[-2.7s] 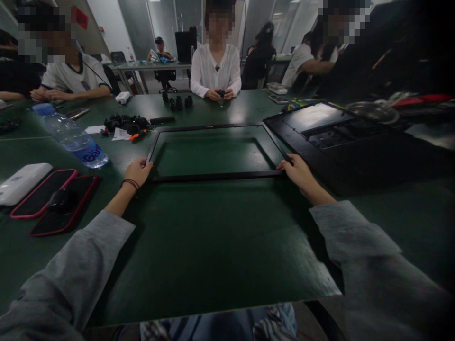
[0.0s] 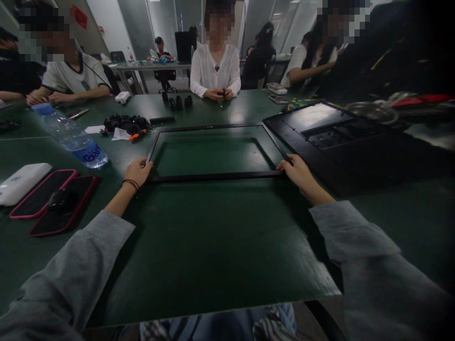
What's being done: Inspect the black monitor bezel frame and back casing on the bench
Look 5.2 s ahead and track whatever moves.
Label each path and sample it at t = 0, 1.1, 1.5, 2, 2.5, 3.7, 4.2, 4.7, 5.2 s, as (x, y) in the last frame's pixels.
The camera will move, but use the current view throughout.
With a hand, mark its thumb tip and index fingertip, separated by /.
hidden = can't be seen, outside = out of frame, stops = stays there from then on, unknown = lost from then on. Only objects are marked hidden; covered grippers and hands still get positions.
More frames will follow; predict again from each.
black monitor bezel frame: (215, 151) (217, 133) (217, 126) (216, 126) (216, 129) (215, 140) (215, 140) (215, 142) (213, 149)
left hand: (152, 163)/(151, 163) (145, 156)/(141, 152) (143, 155)/(135, 153) (143, 155)/(135, 154) (143, 155)/(135, 154) (148, 160)/(143, 159) (148, 160)/(143, 159) unknown
right hand: (281, 164)/(279, 164) (291, 155)/(294, 144) (298, 151)/(301, 139) (298, 152)/(301, 139) (296, 153)/(299, 140) (289, 156)/(291, 147) (289, 156)/(292, 147) (288, 157)/(290, 149) (281, 161)/(283, 156)

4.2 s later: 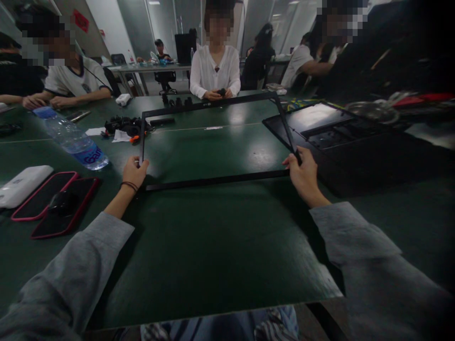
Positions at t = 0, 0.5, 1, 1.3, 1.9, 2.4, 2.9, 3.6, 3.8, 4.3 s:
black monitor bezel frame: (215, 141) (215, 144) (213, 150) (213, 150) (213, 145) (214, 143) (214, 143) (214, 144) (213, 147) (213, 151)
right hand: (289, 156)/(292, 147) (288, 157)/(290, 149) (281, 162)/(283, 156) (282, 162)/(283, 156) (286, 159)/(288, 152) (287, 158)/(289, 150) (287, 158)/(290, 150) (286, 159)/(289, 150) (284, 160)/(286, 153) (282, 162)/(282, 156)

